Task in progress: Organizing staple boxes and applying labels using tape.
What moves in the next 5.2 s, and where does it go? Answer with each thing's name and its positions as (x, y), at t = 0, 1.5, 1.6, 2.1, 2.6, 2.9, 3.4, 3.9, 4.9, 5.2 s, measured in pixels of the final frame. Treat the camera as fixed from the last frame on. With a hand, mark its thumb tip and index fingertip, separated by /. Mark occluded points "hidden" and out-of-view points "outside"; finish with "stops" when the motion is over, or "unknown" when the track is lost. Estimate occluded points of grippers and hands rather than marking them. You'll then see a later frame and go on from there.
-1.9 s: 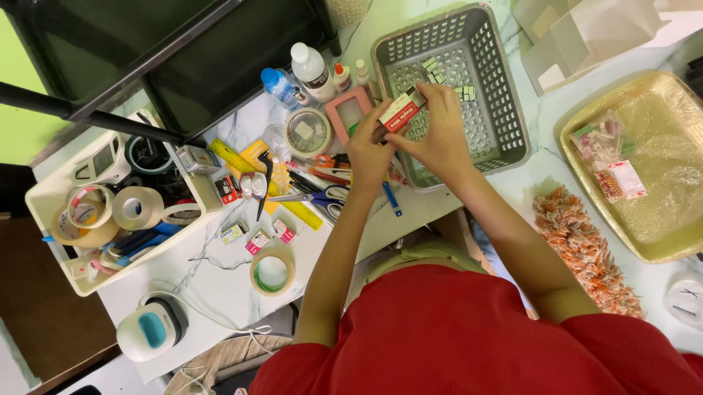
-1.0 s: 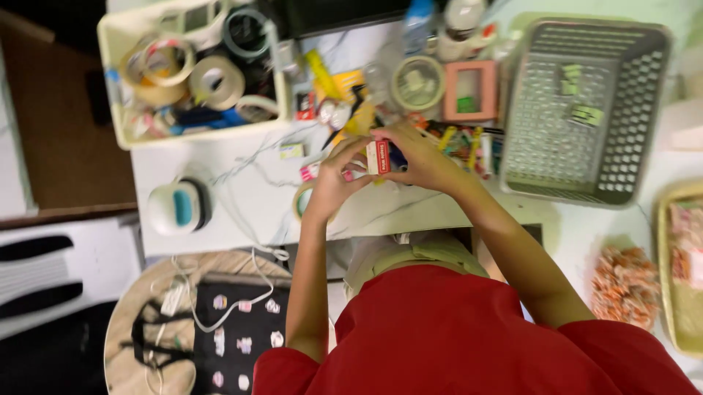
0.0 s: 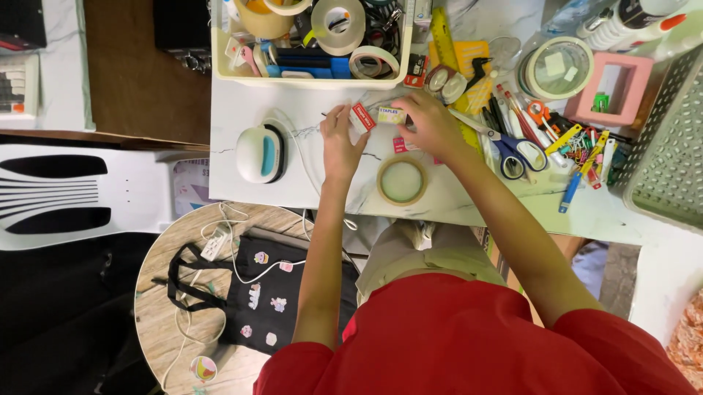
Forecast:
red and white staple wire box: (361, 117) (368, 105) stops
green and white staples box: (391, 115) (440, 133) (444, 133) (439, 135) (440, 125) (437, 125) (430, 117) (435, 126) (448, 141) (449, 133)
left hand: (365, 136)/(350, 104) (446, 146)/(455, 114) (448, 146)/(455, 115) (443, 145)/(448, 120) (439, 140)/(447, 109) (434, 139)/(443, 107) (438, 134)/(434, 103) (430, 127)/(431, 105) (441, 144)/(439, 123) (440, 143)/(429, 121)
right hand: (399, 128)/(396, 107) (450, 136)/(448, 126) (455, 133)/(450, 130) (452, 139)/(449, 134) (451, 129)/(459, 127) (440, 138)/(448, 129) (459, 132)/(463, 119) (445, 143)/(449, 126) (458, 152)/(456, 130) (453, 152)/(457, 129)

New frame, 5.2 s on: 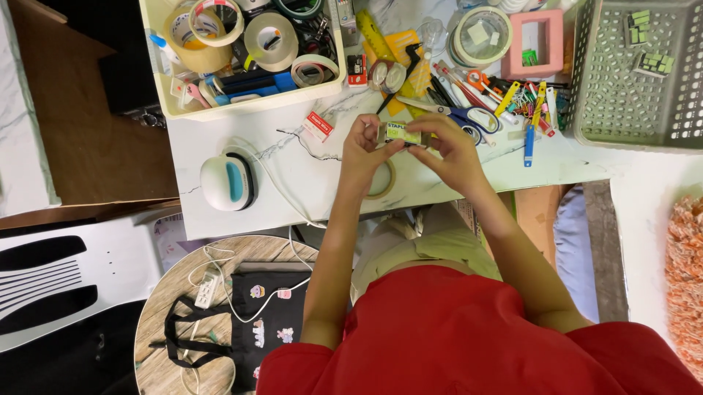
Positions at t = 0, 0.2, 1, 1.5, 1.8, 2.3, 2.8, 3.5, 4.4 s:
green and white staples box: (402, 134) (409, 126) (414, 124) (411, 126) (407, 125) (412, 126) (447, 115) (562, 105) (612, 75)
left hand: (400, 144)/(383, 126) (385, 130)/(386, 118) (390, 137)/(390, 121) (385, 136)/(384, 133) (381, 132)/(376, 131) (391, 131)/(396, 119) (424, 128)/(429, 112) (533, 115)/(536, 109) (570, 95)/(583, 69)
right hand: (413, 150)/(409, 128) (420, 141)/(421, 117) (430, 131)/(429, 110) (432, 126)/(429, 118) (430, 130)/(425, 120) (430, 130)/(426, 124) (465, 125)/(461, 119) (578, 117)/(582, 103) (629, 90)/(633, 71)

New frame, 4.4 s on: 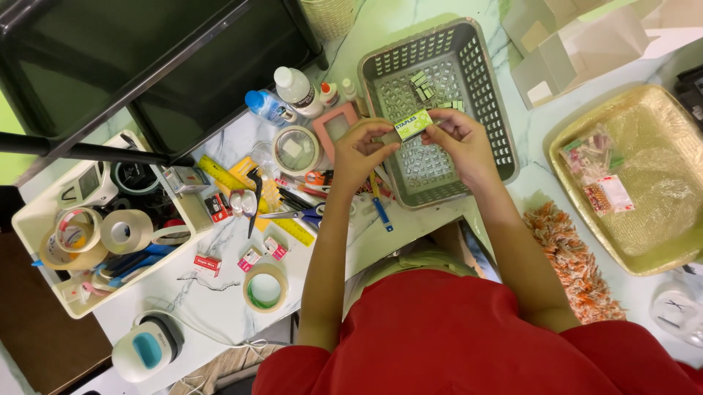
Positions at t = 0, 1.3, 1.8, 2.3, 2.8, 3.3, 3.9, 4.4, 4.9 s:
green and white staples box: (413, 124) (396, 116) (383, 121) (384, 121) (382, 124) (387, 133) stops
stack of staple strips: (422, 86) (422, 86) (421, 85) (422, 85) (420, 97) (416, 124) (417, 131) stops
left hand: (395, 147)/(391, 128) (416, 120)/(404, 94) (401, 117)/(390, 103) (402, 124)/(391, 103) (402, 129)/(390, 106) (405, 141)/(397, 114) (406, 145)/(402, 118) (404, 146)/(400, 120) (407, 151)/(399, 123)
right hand: (430, 129)/(427, 115) (439, 123)/(429, 108) (415, 105)/(442, 79) (423, 102)/(438, 84) (427, 114)/(432, 91) (424, 137)/(423, 117) (427, 143)/(422, 122) stops

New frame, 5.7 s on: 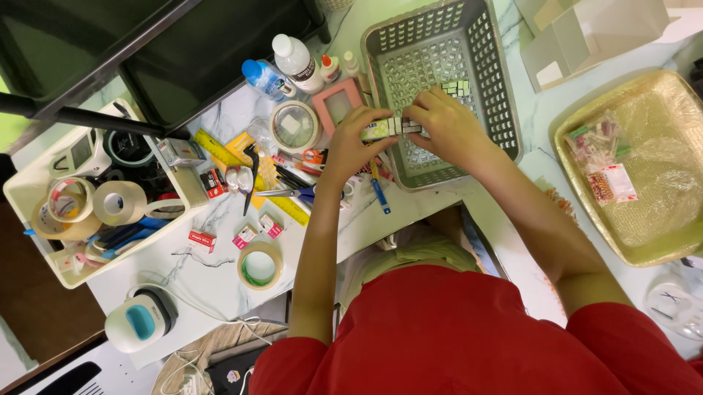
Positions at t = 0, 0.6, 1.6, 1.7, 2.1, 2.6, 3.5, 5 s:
green and white staples box: (376, 131) (367, 141) (369, 144) (369, 144) (369, 145) (371, 146) stops
stack of staple strips: (405, 126) (395, 137) (397, 139) (396, 139) (398, 140) stops
left hand: (395, 141)/(389, 112) (385, 154)/(378, 122) (386, 156)/(383, 123) (387, 156)/(383, 124) (386, 157)/(385, 126) (387, 158)/(380, 135) stops
right hand: (411, 137)/(406, 117) (405, 144)/(397, 128) (405, 147)/(397, 130) (407, 146)/(397, 130) (407, 147)/(397, 131) (410, 148)/(399, 132) (404, 149)/(401, 131) (404, 155)/(397, 135)

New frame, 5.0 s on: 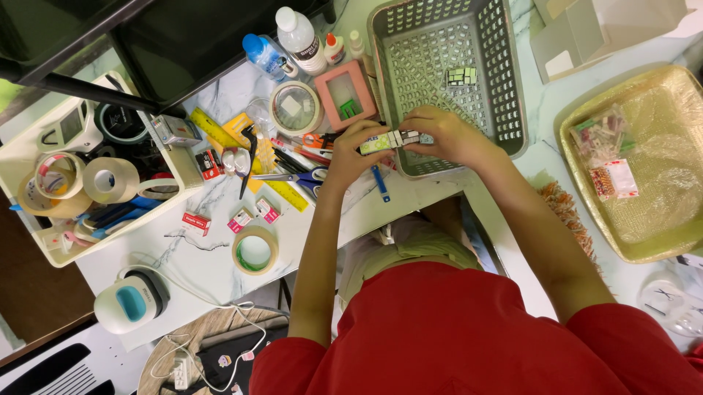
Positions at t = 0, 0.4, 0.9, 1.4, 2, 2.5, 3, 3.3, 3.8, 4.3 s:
green and white staples box: (375, 144) (373, 152) (332, 219) (313, 234) (295, 229) (292, 228) (293, 228) (293, 228) (290, 229) (285, 234)
stack of staple strips: (405, 138) (402, 145) (357, 206) (333, 223) (323, 217) (319, 216) (321, 216) (320, 216) (310, 222) (312, 223)
left hand: (391, 154)/(386, 129) (387, 163)/(383, 137) (351, 222)/(338, 204) (326, 239)/(315, 222) (297, 242)/(287, 224) (297, 239)/(289, 221) (298, 239)/(290, 221) (298, 239)/(290, 221) (299, 238)/(289, 220) (247, 217)/(233, 200)
right hand: (410, 148)/(403, 128) (406, 157)/(400, 137) (361, 215)/(353, 201) (339, 231)/(329, 219) (328, 225)/(319, 209) (325, 223)/(318, 207) (326, 222)/(319, 209) (326, 224)/(318, 210) (305, 234)/(296, 219) (271, 218)/(253, 198)

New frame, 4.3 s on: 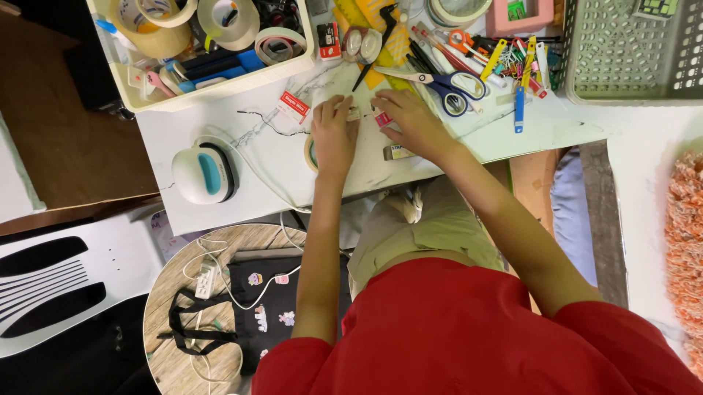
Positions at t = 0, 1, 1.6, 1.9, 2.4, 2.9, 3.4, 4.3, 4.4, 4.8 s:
green and white staples box: (397, 151) (397, 151) (412, 150) (416, 149) (415, 149) (423, 147) (425, 148) (422, 150) stops
stack of staple strips: (427, 148) (430, 150) (434, 148) (435, 148) (434, 147) (439, 144) stops
small pink and white staple box: (350, 113) (360, 111) (368, 114) stops
small pink and white staple box: (381, 115) (394, 115) (402, 112) stops
left hand: (356, 123)/(349, 99) (364, 123)/(362, 97) (417, 164)/(416, 140) (419, 162)/(419, 141) (419, 161)/(419, 139) (433, 159)/(434, 137) (435, 157)/(437, 138) (432, 142)/(433, 122) (430, 139)/(432, 120) (427, 158)/(425, 149)
right hand: (383, 131)/(374, 103) (398, 131)/(386, 103) (429, 162)/(424, 142) (430, 160)/(428, 145) (431, 160)/(428, 143) (450, 155)/(446, 137) (447, 155)/(445, 139) (446, 142)/(446, 129) (444, 138)/(445, 125) (454, 153)/(456, 144)

